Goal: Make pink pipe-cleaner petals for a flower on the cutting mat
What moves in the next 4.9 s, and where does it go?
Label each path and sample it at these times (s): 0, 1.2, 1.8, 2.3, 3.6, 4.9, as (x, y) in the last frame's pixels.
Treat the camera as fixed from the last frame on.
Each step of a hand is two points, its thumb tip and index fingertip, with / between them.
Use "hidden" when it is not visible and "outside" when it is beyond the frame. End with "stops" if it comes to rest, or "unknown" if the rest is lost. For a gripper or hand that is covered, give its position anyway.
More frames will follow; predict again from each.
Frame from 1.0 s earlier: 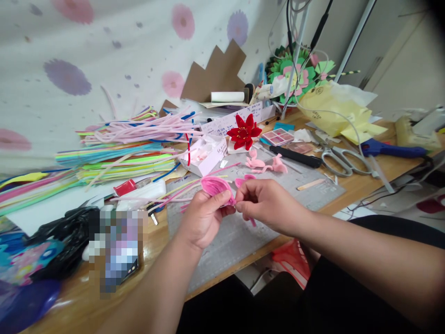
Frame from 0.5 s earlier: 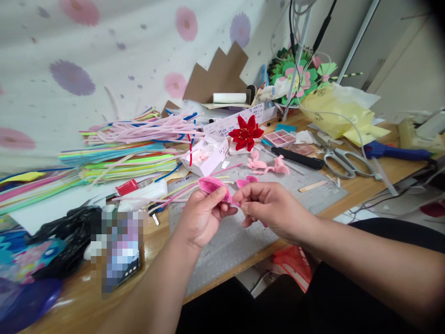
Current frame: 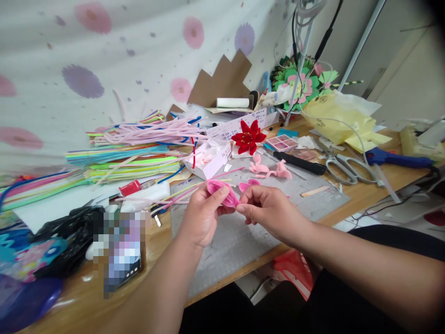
pink pipe-cleaner petal: (222, 193) (239, 189) (240, 190) (220, 176) (235, 188) (239, 188)
left hand: (230, 189)/(228, 192) (247, 202)/(252, 211) (248, 202)/(255, 210) (230, 186)/(237, 191) (241, 198)/(248, 198) (244, 197)/(252, 201)
right hand: (234, 209)/(242, 211) (245, 180)/(248, 187) (242, 185)/(245, 184) (237, 192)/(240, 199) (240, 178)/(238, 183) (243, 186)/(245, 195)

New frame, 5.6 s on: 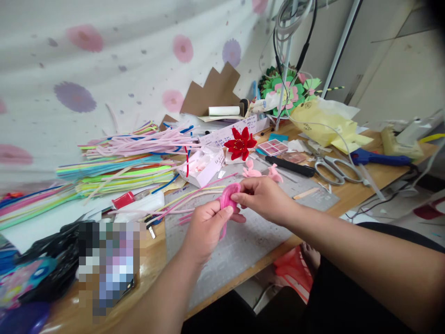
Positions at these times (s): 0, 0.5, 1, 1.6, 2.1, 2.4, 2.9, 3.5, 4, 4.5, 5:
pink pipe-cleaner petal: (229, 198) (229, 199) (234, 203) (230, 204) (232, 213) (231, 215) (239, 205) (242, 212) (241, 221) (246, 219) (248, 218)
left hand: (234, 206)/(242, 209) (233, 204)/(241, 209) (239, 211)/(244, 220) (238, 211)/(239, 210) (234, 206)/(237, 214) (232, 203)/(235, 215) (244, 214)/(250, 221) (251, 228)/(252, 236) (244, 234)/(253, 241) (249, 235)/(256, 242) (249, 236)/(256, 240)
right hand: (233, 196)/(238, 205) (239, 198)/(232, 201) (236, 187)/(241, 198) (233, 197)/(240, 206) (229, 202)/(233, 208) (232, 204)/(231, 211) (233, 191)/(242, 205) (233, 196)/(250, 212) (234, 200)/(248, 225) (237, 200)/(250, 223) (241, 195)/(258, 213)

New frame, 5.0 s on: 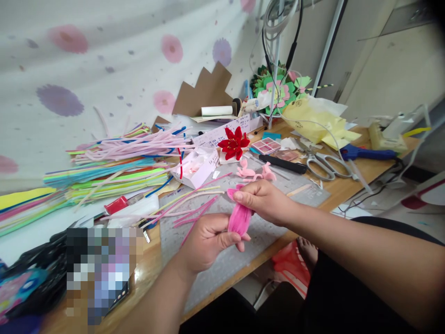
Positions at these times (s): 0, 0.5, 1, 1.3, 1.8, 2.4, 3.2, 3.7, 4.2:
pink pipe-cleaner petal: (240, 218) (239, 217) (236, 224) (238, 218) (238, 219) (239, 219) (235, 220) (238, 222) (230, 207)
left hand: (241, 236)/(249, 240) (237, 239)/(247, 241) (238, 236)/(247, 244) (238, 232)/(245, 239) (241, 230)/(244, 243) (244, 235)/(247, 236) (239, 234)/(247, 236) (240, 249)/(252, 246) (233, 225)/(242, 222)
right hand: (232, 196)/(250, 213) (240, 194)/(246, 218) (224, 207)/(244, 219) (226, 204)/(240, 230) (224, 212)/(245, 224) (226, 210)/(243, 224) (229, 206)/(240, 220) (236, 196)/(249, 219) (232, 193)/(240, 214)

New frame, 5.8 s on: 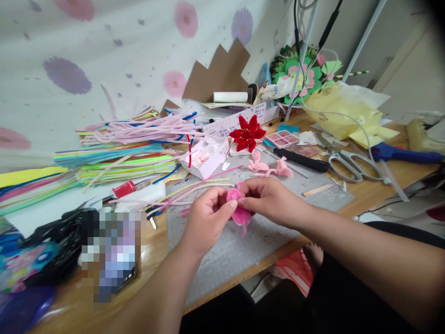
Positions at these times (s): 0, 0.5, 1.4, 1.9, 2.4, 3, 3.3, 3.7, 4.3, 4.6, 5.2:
pink pipe-cleaner petal: (239, 208) (237, 211) (232, 216) (225, 206) (223, 207) (229, 209) (228, 208) (229, 211) (228, 213) (227, 213) (221, 206)
left hand: (236, 200)/(235, 201) (235, 199)/(233, 204) (231, 197)/(231, 204) (223, 190)/(221, 197) (231, 194)/(242, 201) (236, 196)/(245, 199) (236, 197)/(244, 199) (238, 202)/(236, 206) (237, 206)/(236, 210) (238, 207)/(236, 210) (233, 198)/(231, 201)
right hand: (236, 204)/(242, 208) (235, 204)/(242, 209) (229, 211)/(238, 220) (226, 220)/(231, 229) (226, 221)/(232, 234) (232, 213)/(233, 227) (233, 211)/(236, 224) (237, 212)/(240, 224) (234, 212)/(243, 220) (235, 214)/(243, 220) (236, 216)/(239, 219)

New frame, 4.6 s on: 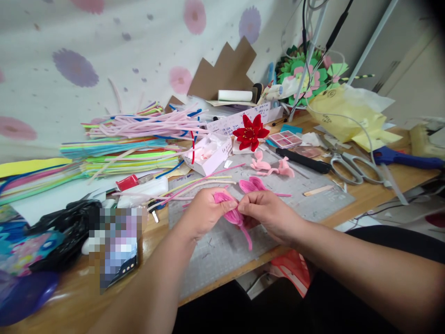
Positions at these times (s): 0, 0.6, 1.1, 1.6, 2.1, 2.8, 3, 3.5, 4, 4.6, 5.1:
pink pipe-cleaner petal: (229, 209) (224, 201) (225, 200) (229, 202) (237, 210) (233, 221) (230, 218) (239, 214) (232, 211) (236, 208) (242, 218)
left hand: (240, 203)/(237, 206) (236, 193)/(233, 197) (235, 192)/(232, 197) (236, 204)/(237, 201) (245, 205)/(247, 212) (245, 215)/(239, 211) (242, 210)/(238, 209) (248, 212)/(247, 213) (240, 200)/(241, 206) (244, 203)/(239, 211) (248, 216)/(245, 223)
right hand: (236, 210)/(244, 215) (238, 212)/(241, 214) (243, 208)/(246, 210) (245, 205)/(248, 199) (248, 205)/(247, 201) (242, 204)/(245, 199) (242, 207)/(240, 206) (250, 209)/(247, 215) (251, 198)/(250, 204) (262, 204)/(256, 215) (261, 193)/(260, 199)

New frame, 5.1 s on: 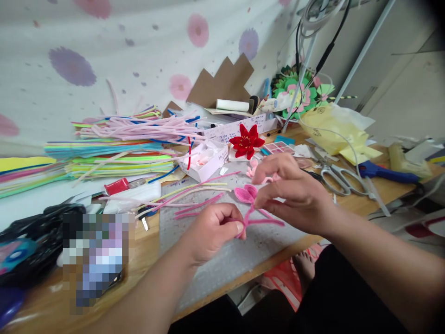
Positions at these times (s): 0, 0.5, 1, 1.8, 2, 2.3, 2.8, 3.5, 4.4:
pink pipe-cleaner petal: (238, 227) (224, 219) (237, 226) (238, 222) (239, 220) (237, 221) (241, 229) stops
left hand: (244, 226)/(241, 233) (231, 205)/(232, 213) (245, 221)/(242, 230) (247, 215)/(245, 223) (250, 221)/(246, 232) (250, 221)/(245, 231) (252, 229)/(246, 238) (255, 238)/(246, 240) (254, 238)/(248, 240)
right hand: (258, 202)/(257, 209) (253, 215)/(247, 207) (247, 207)/(247, 212) (264, 204)/(257, 209) (262, 205)/(256, 211) (259, 216)/(249, 218) (262, 237)/(257, 242) (262, 237)/(252, 245) (261, 228)/(260, 241)

